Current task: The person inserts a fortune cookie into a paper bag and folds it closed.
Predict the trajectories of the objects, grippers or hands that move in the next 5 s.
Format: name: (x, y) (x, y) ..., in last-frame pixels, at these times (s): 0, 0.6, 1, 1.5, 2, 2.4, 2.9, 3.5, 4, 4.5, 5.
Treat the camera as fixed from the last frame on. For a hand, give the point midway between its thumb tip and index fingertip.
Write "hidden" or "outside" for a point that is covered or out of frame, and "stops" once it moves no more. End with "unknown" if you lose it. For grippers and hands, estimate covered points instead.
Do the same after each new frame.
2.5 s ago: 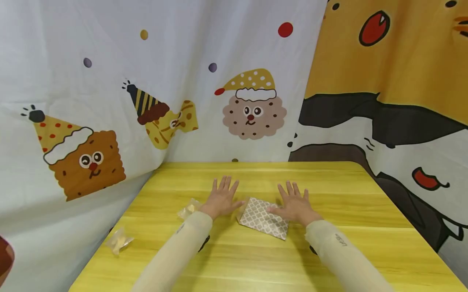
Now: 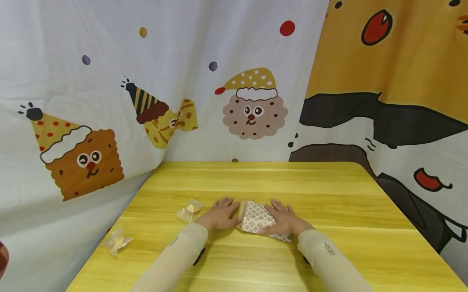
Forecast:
left hand: (242, 211) (247, 200) (248, 205) (247, 214) (248, 213) (245, 211) (239, 211) (236, 204) (213, 193) (186, 200) (189, 211)

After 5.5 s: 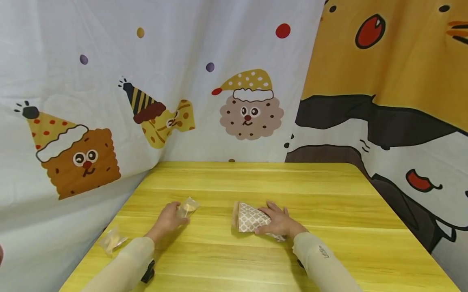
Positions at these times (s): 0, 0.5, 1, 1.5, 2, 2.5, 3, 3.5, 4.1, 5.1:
wrapped fortune cookie: (188, 208) (212, 206) (227, 217) (233, 215) (235, 216) (236, 218) hidden hidden hidden hidden
left hand: (185, 212) (208, 209) (224, 218) (230, 213) (230, 215) (234, 217) (237, 219) (241, 219) (209, 206) (124, 216)

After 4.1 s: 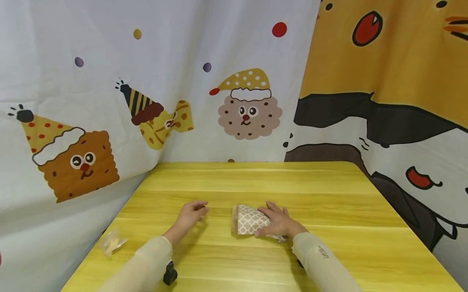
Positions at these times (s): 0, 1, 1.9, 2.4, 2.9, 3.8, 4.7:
wrapped fortune cookie: (113, 244) hidden (131, 228) (168, 207) (215, 207) (230, 213) (233, 212)
left hand: (208, 207) (122, 218) (130, 228) (167, 209) (215, 210) (227, 209) (230, 211)

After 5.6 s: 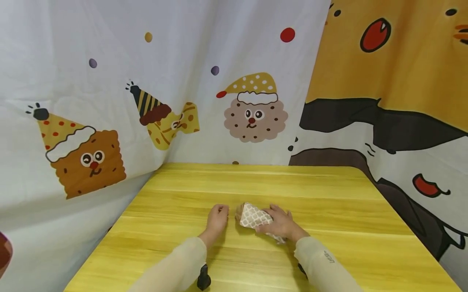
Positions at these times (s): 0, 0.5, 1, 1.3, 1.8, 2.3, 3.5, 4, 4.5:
patterned paper bag: (261, 221) (252, 200) (254, 204) (256, 207) (256, 210) (254, 205) (252, 212) (254, 214) (252, 217)
right hand: (260, 220) (260, 194) (266, 197) (263, 199) (266, 200) (268, 198) (264, 196) (269, 197) (268, 196)

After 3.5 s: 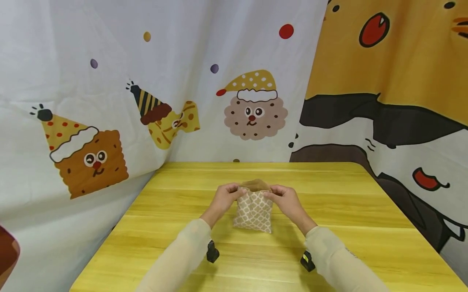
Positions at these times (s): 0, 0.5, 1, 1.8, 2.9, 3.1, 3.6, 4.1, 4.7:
patterned paper bag: (254, 208) (255, 210) (254, 213) (255, 214) (259, 217) stops

